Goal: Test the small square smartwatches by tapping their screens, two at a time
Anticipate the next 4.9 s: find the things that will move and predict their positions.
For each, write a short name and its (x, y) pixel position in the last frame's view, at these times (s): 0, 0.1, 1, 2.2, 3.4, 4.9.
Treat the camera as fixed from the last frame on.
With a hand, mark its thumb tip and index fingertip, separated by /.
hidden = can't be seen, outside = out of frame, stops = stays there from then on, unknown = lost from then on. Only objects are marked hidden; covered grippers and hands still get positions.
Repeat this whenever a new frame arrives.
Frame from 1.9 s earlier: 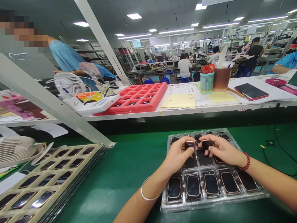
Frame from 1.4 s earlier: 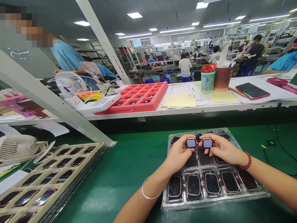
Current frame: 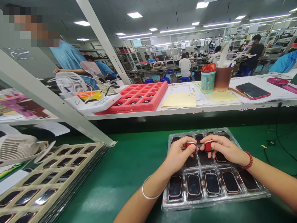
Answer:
left hand: (198, 145)/(198, 144) (197, 143)/(197, 145) (196, 148)/(198, 140) (195, 144)/(197, 138) (197, 149)/(198, 138) (194, 150)/(196, 136)
right hand: (209, 143)/(201, 143) (209, 143)/(202, 145) (209, 149)/(204, 143) (209, 145)/(206, 144) (210, 151)/(202, 138) (211, 151)/(201, 138)

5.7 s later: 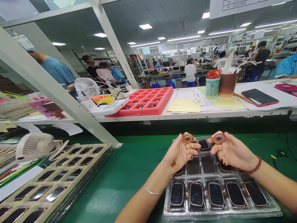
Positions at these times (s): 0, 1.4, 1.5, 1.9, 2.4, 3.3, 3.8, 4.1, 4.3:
rose-gold square smartwatch: (187, 138) (197, 151) (196, 151) (196, 152) (197, 152) (196, 150) (196, 169) (193, 192) (191, 208)
rose-gold square smartwatch: (218, 138) (215, 151) (216, 151) (215, 151) (216, 151) (217, 151) (216, 152) (214, 150) (216, 149)
left hand: (182, 133)/(196, 140) (200, 155)/(202, 145) (201, 156)/(203, 145) (201, 158)/(203, 145) (201, 158)/(203, 145) (200, 160)/(200, 146) (188, 187)/(206, 158) unknown
right hand: (222, 133)/(210, 142) (212, 157)/(208, 148) (213, 157)/(208, 148) (214, 158)/(208, 147) (213, 151)/(208, 148) (216, 160)/(210, 149) (214, 158)/(209, 149) (215, 148)/(207, 143) (219, 141)/(208, 139)

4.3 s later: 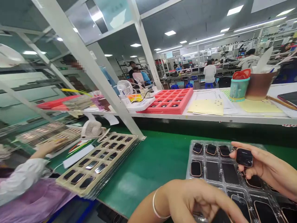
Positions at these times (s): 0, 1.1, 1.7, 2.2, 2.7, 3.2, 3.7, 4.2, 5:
rose-gold square smartwatch: (221, 217) (215, 153) (215, 151) (215, 150) (216, 153) (214, 151) (220, 154) (222, 155) (220, 153)
rose-gold square smartwatch: (244, 157) (236, 157) (237, 154) (238, 152) (235, 157) (235, 157) (233, 155) (233, 158) (233, 154)
left hand: outside (221, 159)/(221, 147) unknown
right hand: (250, 149)/(233, 145) (235, 162)/(225, 147) unknown

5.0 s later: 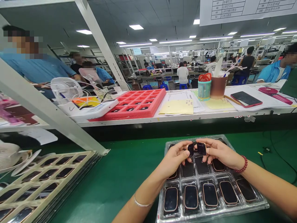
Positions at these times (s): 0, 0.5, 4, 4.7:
rose-gold square smartwatch: (191, 150) (187, 153) hidden (187, 166)
rose-gold square smartwatch: (201, 149) (205, 152) hidden (201, 161)
rose-gold square smartwatch: (218, 164) (218, 164) (218, 152) (209, 136)
rose-gold square smartwatch: hidden hidden (227, 142) (218, 139)
left hand: (192, 152)/(193, 144) (193, 154)/(193, 148) (222, 157)/(221, 148) (212, 134)/(210, 127)
right hand: (203, 151)/(196, 142) (202, 152)/(199, 149) (223, 145)/(224, 147) (224, 139)/(216, 133)

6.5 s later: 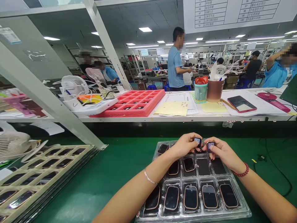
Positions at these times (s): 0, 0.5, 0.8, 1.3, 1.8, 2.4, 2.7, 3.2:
right hand: (208, 146)/(205, 144) (208, 146)/(204, 144) (208, 146)/(205, 144) (210, 145)/(205, 141) (208, 150)/(204, 140) (212, 141)/(205, 141) (208, 148)/(204, 139) (209, 145)/(204, 143)

